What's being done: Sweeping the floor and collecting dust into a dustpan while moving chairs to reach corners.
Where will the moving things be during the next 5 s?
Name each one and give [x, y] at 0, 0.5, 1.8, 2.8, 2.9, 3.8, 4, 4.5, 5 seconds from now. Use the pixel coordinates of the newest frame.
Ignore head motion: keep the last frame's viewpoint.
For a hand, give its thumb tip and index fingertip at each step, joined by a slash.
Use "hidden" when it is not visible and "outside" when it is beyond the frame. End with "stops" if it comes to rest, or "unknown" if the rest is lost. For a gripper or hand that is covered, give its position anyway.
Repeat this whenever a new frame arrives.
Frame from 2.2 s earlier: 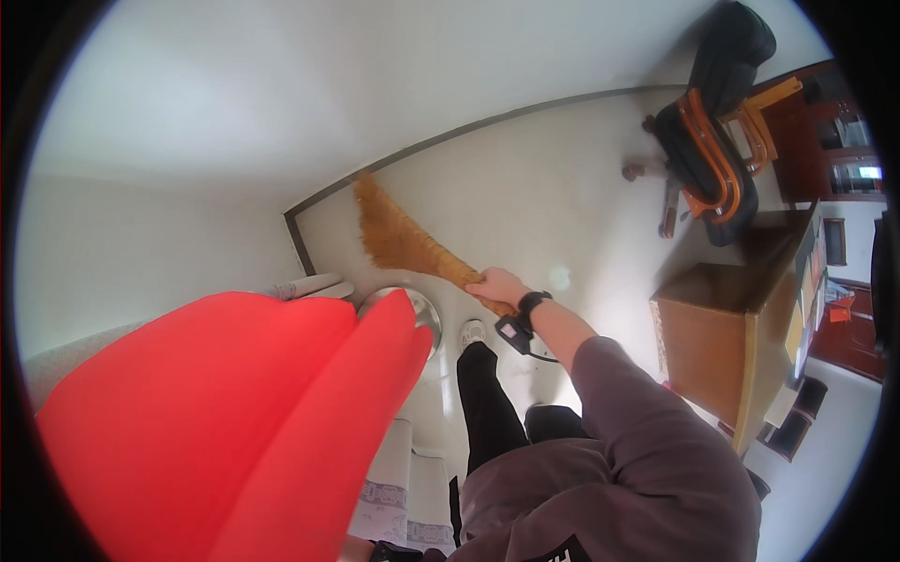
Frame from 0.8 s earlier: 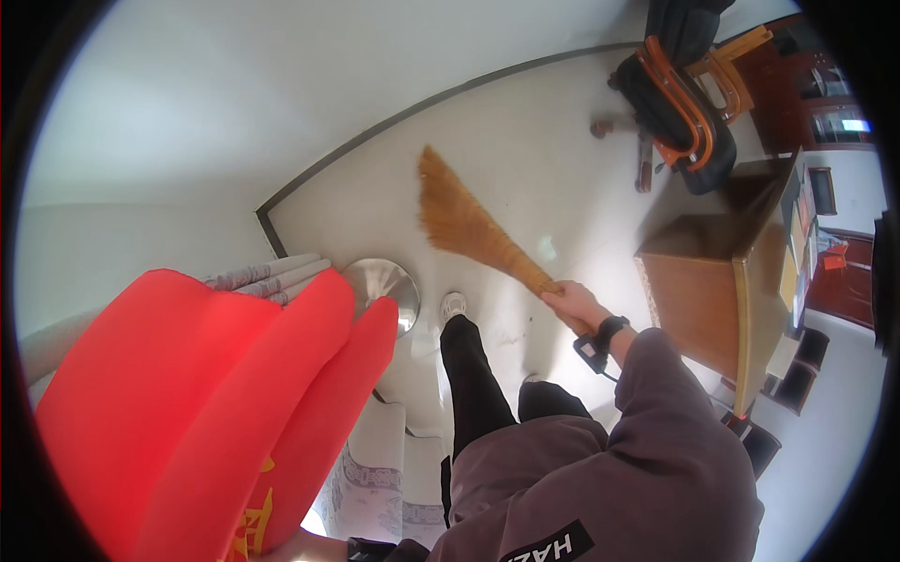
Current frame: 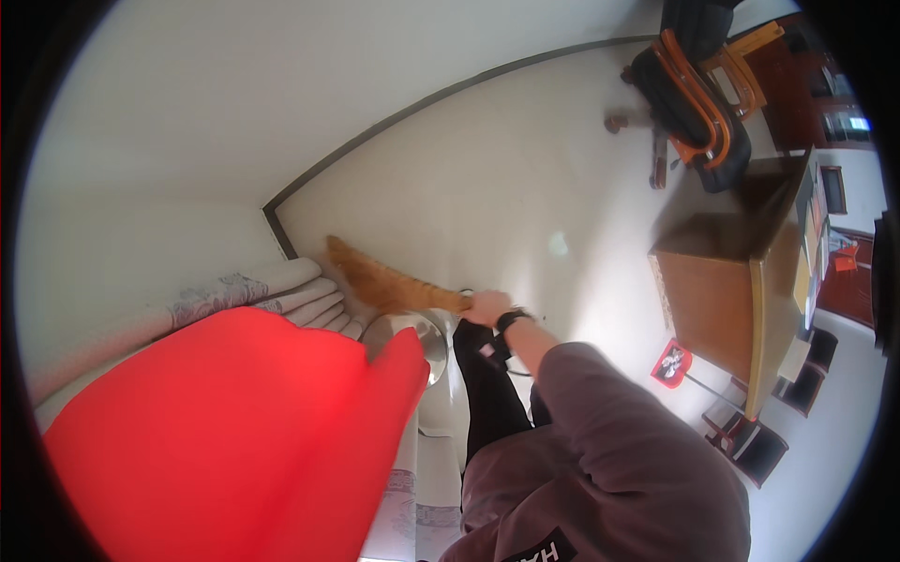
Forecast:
straw broom: [394, 289] [548, 259] [557, 285] [509, 114] [510, 121] [561, 361] [572, 326] [546, 138] [579, 159]
red flag with yellow lettering: [239, 443] [205, 381] [150, 241] [340, 94] [305, 120] [253, 206] [301, 192] [336, 180] [365, 151]
left hand: [257, 532]/[230, 525] [195, 486]/[186, 451] [126, 269]/[104, 291] [145, 302]/[111, 294] [117, 308]/[93, 311] [134, 289]/[101, 276] [160, 301]/[127, 280] [249, 272]/[225, 255] [274, 248]/[267, 255]
right hand: [464, 311]/[473, 304] [599, 332]/[611, 334] [582, 360]/[588, 369] [515, 154]/[510, 169] [518, 168]/[512, 182] [551, 427]/[545, 438] [558, 410]/[552, 419] [548, 196]/[542, 214] [583, 225]/[571, 238]

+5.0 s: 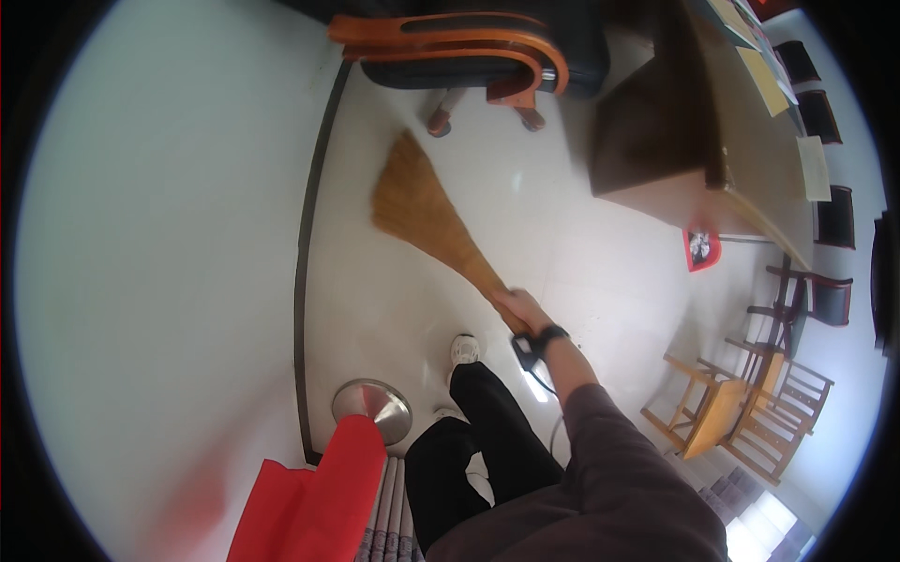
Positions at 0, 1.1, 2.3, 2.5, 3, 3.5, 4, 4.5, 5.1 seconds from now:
straw broom: [436, 228] [468, 265] [355, 194] [356, 225] [531, 303] [397, 289] [418, 249] [587, 300] [594, 328]
left hand: [323, 527]/[325, 523] [280, 447]/[298, 447] [283, 445]/[297, 445] [292, 458]/[303, 456] [315, 463]/[321, 459] [305, 474]/[310, 470] [292, 485]/[298, 482] [290, 425]/[296, 422] [303, 400]/[309, 399]
right hand: [496, 290]/[502, 299] [512, 393]/[524, 392] [372, 267]/[385, 276] [399, 300]/[416, 304] [582, 393]/[594, 390] [458, 364]/[471, 359] [477, 302]/[494, 300] [598, 379]/[594, 385] [604, 430]/[604, 429]

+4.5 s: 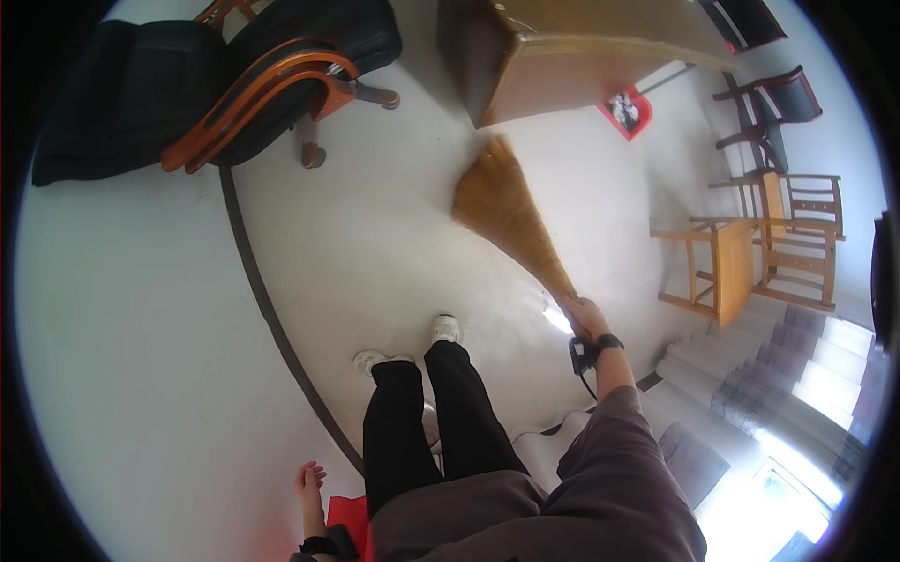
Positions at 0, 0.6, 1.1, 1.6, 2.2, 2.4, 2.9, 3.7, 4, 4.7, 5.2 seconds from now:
straw broom: [513, 228] [521, 252] [443, 170] [509, 235] [529, 254] [513, 237] [479, 188] [471, 78] [466, 41] [458, 31] [462, 29]
black leather office chair with wooden armrests: [239, 91] [239, 91] [239, 91] [239, 91] [220, 79] [218, 76] [227, 78] [236, 87] [242, 88] [243, 98] [236, 98]
left hand: [308, 464]/[314, 459] [303, 439]/[310, 436] [254, 366]/[253, 357] [238, 126]/[222, 91] [245, 125]/[231, 99] [244, 131]/[230, 102] [246, 154]/[237, 121] [251, 191]/[241, 156] [247, 202]/[239, 167] [273, 199]/[276, 221] [287, 162]/[270, 204]
right hand: [564, 296]/[570, 301] [583, 346]/[590, 343] [482, 235]/[489, 248] [541, 319]/[543, 336] [552, 342]/[555, 357] [543, 333]/[543, 349] [533, 288]/[550, 298] [555, 142]/[579, 152] [551, 94]/[574, 103] [531, 76]/[554, 83] [549, 72]/[568, 75]

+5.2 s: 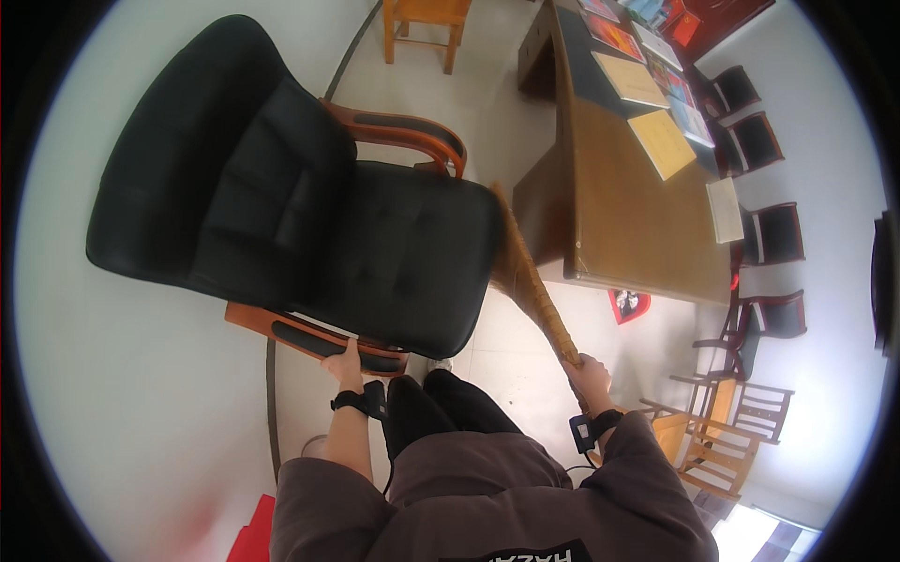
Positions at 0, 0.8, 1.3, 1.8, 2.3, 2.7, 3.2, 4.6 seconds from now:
straw broom: [525, 281] [535, 289] [524, 287] [479, 219] [386, 166] [356, 202] [439, 249] [361, 160]
black leather office chair with wooden armrests: [316, 225] [336, 271] [341, 281] [325, 286] [305, 279] [304, 316] [312, 307] [286, 364]
left hand: [354, 335]/[330, 356] [322, 383]/[297, 384] [355, 346]/[334, 336] [467, 300]/[430, 279] [443, 329]/[417, 310] [443, 373]/[419, 350] [441, 376]/[418, 351] [445, 435]/[422, 414]
right hand: [563, 361]/[576, 358] [577, 368]/[588, 363] [563, 369]/[572, 367] [506, 296]/[513, 297] [407, 198]/[409, 209] [385, 222]/[395, 228] [487, 305]/[496, 312] [376, 186]/[384, 190]

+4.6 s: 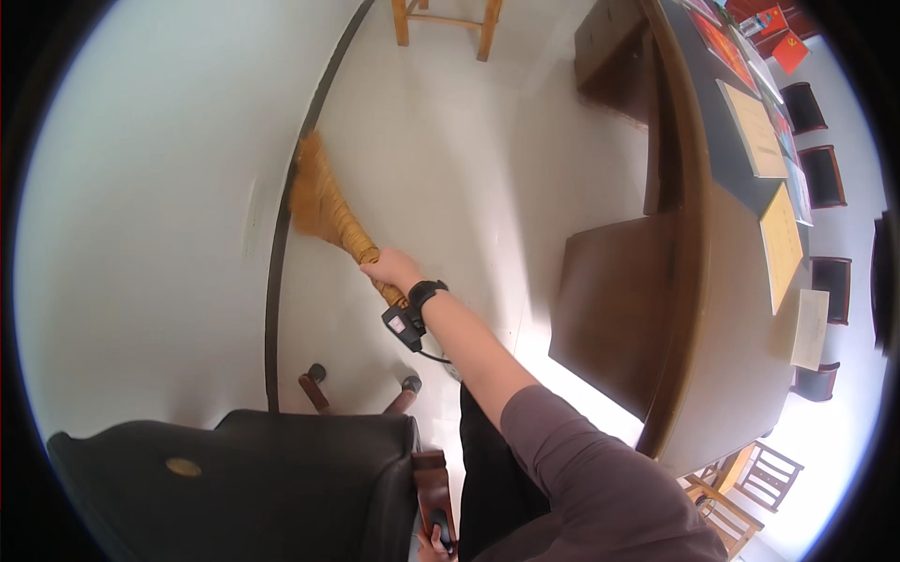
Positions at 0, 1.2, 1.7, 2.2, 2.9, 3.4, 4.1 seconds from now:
straw broom: [335, 221] [503, 300] [508, 292] [576, 167] [557, 222] [517, 288] [532, 407]
black leather office chair with wooden armrests: [274, 492] [293, 494] [287, 484] [288, 484] [274, 492] [290, 504] [316, 493]
left hand: [451, 541]/[428, 525] [438, 522]/[408, 503] [441, 523]/[409, 501] [450, 542]/[419, 519] [444, 545]/[413, 520] [446, 528]/[412, 499] [439, 521]/[410, 495]
right hand: [359, 266]/[374, 264] [501, 372]/[503, 374] [502, 349]/[496, 353] [563, 204]/[562, 214] [539, 253]/[519, 265] [490, 349]/[483, 354] [549, 496]/[555, 491]

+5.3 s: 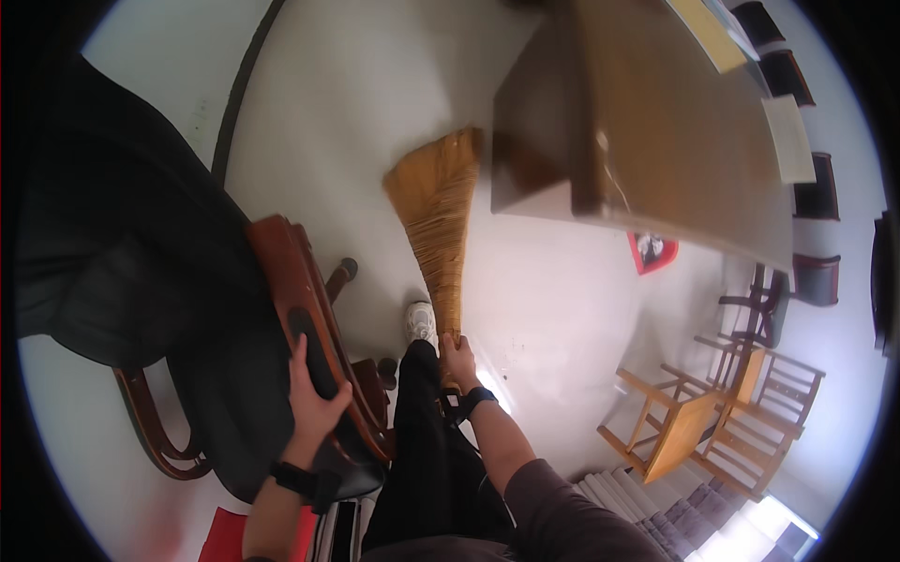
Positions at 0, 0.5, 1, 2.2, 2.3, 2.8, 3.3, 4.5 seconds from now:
straw broom: [439, 232] [490, 332] [564, 388] [528, 378] [539, 385] [558, 422] [565, 383] [529, 493]
black leather office chair with wooden armrests: [197, 323] [244, 402] [254, 432] [287, 456] [288, 458] [319, 454] [309, 433] [294, 435]
left hand: [343, 379]/[302, 331] [323, 353]/[289, 310] [314, 312]/[273, 275] [382, 349]/[336, 309] [381, 341]/[334, 301] [382, 297]/[308, 249] [322, 252]/[260, 220] [431, 403]/[431, 386]
right hand: [446, 328]/[454, 335] [514, 432]/[518, 431] [578, 477]/[585, 472] [554, 464]/[555, 465] [558, 476]/[561, 476] [562, 506]/[564, 505] [556, 457]/[548, 459] [497, 536]/[488, 534]

